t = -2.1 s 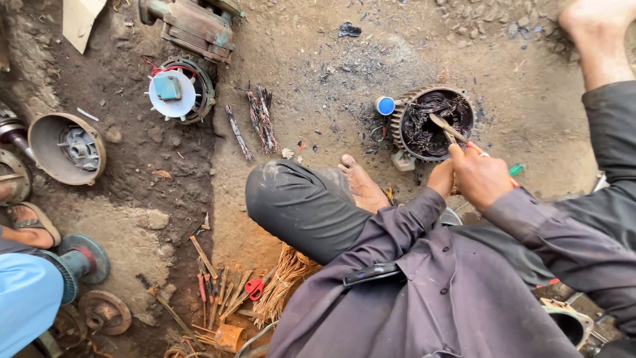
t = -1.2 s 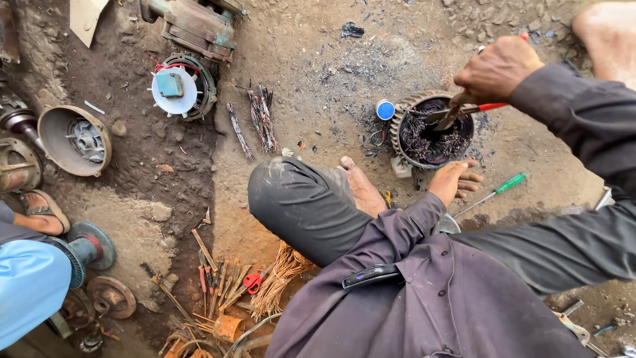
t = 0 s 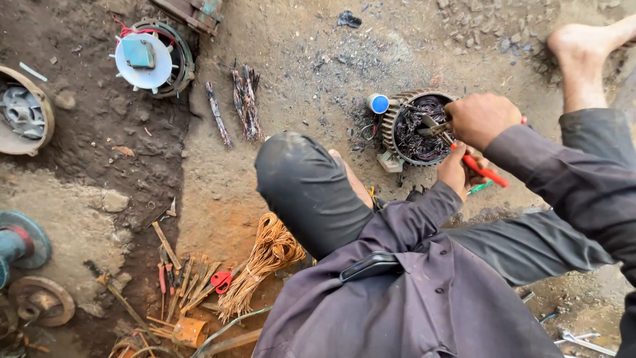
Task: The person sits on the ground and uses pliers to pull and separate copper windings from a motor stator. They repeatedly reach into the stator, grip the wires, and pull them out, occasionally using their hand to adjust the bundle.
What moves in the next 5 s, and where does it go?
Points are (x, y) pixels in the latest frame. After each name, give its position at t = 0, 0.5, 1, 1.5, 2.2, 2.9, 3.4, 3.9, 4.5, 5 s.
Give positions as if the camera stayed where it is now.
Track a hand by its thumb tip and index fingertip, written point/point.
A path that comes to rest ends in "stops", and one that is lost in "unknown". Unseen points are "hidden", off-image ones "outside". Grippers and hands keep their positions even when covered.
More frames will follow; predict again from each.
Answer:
large red-handled cutting pliers: (453, 139) (450, 140) (448, 150) (462, 150) (440, 172) (592, 251) (547, 263) (585, 254) (473, 179) (550, 171)
left hand: (462, 135)/(476, 146) (460, 143)/(471, 155) (448, 142)/(469, 145) (465, 145)/(485, 163) (450, 175)/(441, 188) (513, 249)/(531, 234) (554, 252)/(555, 225) (489, 233)/(481, 216) (404, 122)/(416, 79) (425, 145)/(441, 126)
right hand: (452, 127)/(454, 121) (456, 130)/(465, 125) (458, 170)/(462, 173) (478, 178)/(480, 186) (445, 191)/(433, 201) (570, 257)/(581, 243) (533, 268)/(540, 257) (564, 261)/(572, 252) (467, 205)/(475, 181) (516, 198)/(530, 176)

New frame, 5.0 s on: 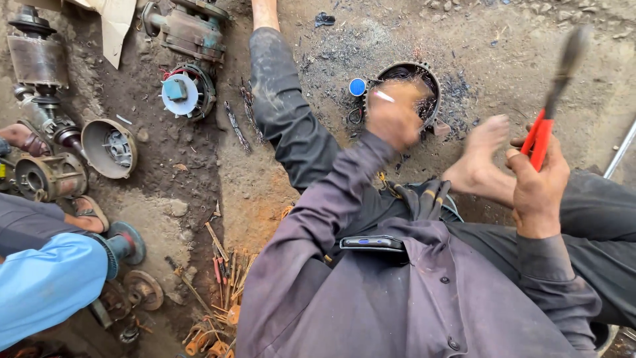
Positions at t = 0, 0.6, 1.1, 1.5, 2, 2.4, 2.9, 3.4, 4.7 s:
large red-handled cutting pliers: (548, 114) (531, 141) (538, 123) (515, 130) (512, 147) (477, 153) (436, 149) (418, 138) (419, 141)
left hand: (411, 116)/(422, 94) (480, 179)/(479, 158) (425, 156)/(406, 142) (408, 109)/(410, 104) (434, 118)/(440, 113) (398, 121)/(399, 116) (389, 78)/(393, 72) (394, 87)/(393, 83) (394, 92)/(394, 89)
right hand: (512, 152)/(528, 126) (501, 184)/(520, 151) (508, 169)/(522, 135) (494, 170)/(506, 141) (496, 183)/(504, 158) (468, 188)/(475, 161) (441, 179)/(434, 176) (420, 161)/(416, 153) (419, 169)/(413, 169)

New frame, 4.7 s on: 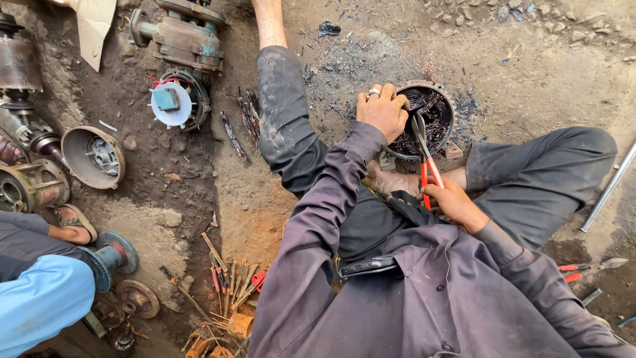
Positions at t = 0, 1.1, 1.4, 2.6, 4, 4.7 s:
large red-handled cutting pliers: (425, 157) (424, 149) (423, 138) (425, 146) (420, 149) (420, 150)
left hand: (404, 111)/(404, 108) (402, 107)/(402, 102) (399, 105)/(401, 96) (416, 153)/(437, 164) (408, 159)/(424, 174) (408, 160)/(425, 175)
right hand: (425, 186)/(419, 185) (428, 173)/(428, 168) (426, 164)/(430, 153) (440, 218)/(450, 184) (512, 245)/(496, 241) (494, 244)/(493, 240)

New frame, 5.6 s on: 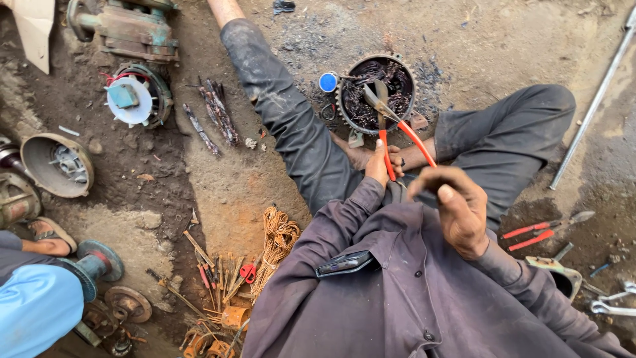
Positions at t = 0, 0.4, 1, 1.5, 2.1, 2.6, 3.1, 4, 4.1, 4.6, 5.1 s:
large red-handled cutting pliers: (389, 124) (390, 118) (398, 115) (402, 120) (402, 115) (400, 118) (405, 125) (398, 129) (398, 129) (397, 128) (422, 137)
left hand: (378, 133)/(401, 144) (380, 128)/(404, 129) (391, 137)/(408, 133) (401, 142)/(412, 139) (389, 141)/(404, 137) (389, 139)/(408, 137) (381, 156)/(381, 149) (376, 110)/(368, 88) (385, 115)/(372, 92) (389, 105)/(371, 82) (472, 121)/(474, 88)
right hand: (443, 190)/(427, 173) (416, 151)/(405, 158) (406, 153)/(401, 148) (408, 161)/(403, 158) (406, 154)/(403, 155) (401, 148)/(397, 152) (396, 148)/(395, 151) (392, 153)/(390, 142) (392, 155)/(389, 140) (393, 153)/(390, 144) (413, 148)/(415, 134)

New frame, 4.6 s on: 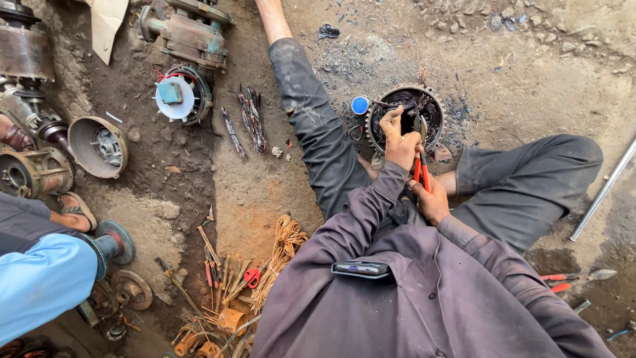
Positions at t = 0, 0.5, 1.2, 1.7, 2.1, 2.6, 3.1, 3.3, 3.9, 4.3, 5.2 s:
large red-handled cutting pliers: (420, 159) (444, 172) (420, 161) (416, 152) (420, 154) (420, 149) (416, 151) (416, 150) (419, 153) (417, 147) (418, 144)
left hand: (415, 137)/(401, 112) (497, 164)/(502, 132) (398, 102)/(416, 85) (386, 109)/(403, 78) (389, 107)/(406, 72) (393, 107)/(408, 71) (391, 109)/(406, 70) (393, 110)/(408, 71) (401, 103)/(410, 63) (400, 96)/(402, 66) (401, 98)/(400, 60)
right hand: (413, 183)/(412, 174) (434, 181)/(438, 168) (420, 192)/(416, 192) (415, 181)/(413, 182) (417, 185)/(425, 173) (417, 175)/(420, 176) (410, 178)/(419, 171) (411, 177)/(421, 171) (412, 178)/(420, 174) (412, 175)/(422, 168) (412, 163)/(417, 174)

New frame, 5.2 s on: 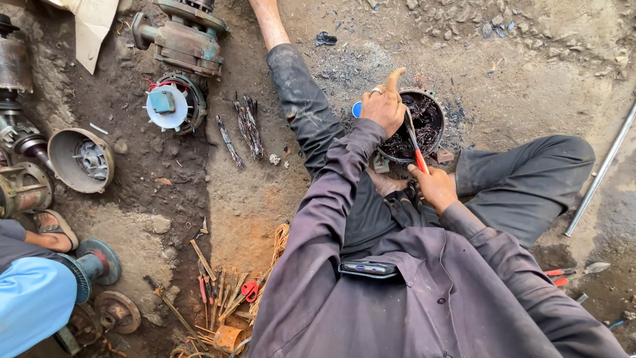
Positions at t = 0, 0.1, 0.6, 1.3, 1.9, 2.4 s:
left hand: (400, 103)/(398, 67) (398, 103)/(397, 67) (395, 102)/(395, 66) (394, 101)/(392, 72) (428, 67)/(434, 37) (388, 115)/(393, 81)
right hand: (412, 167)/(416, 177) (411, 166)/(417, 178) (408, 170)/(411, 171) stops

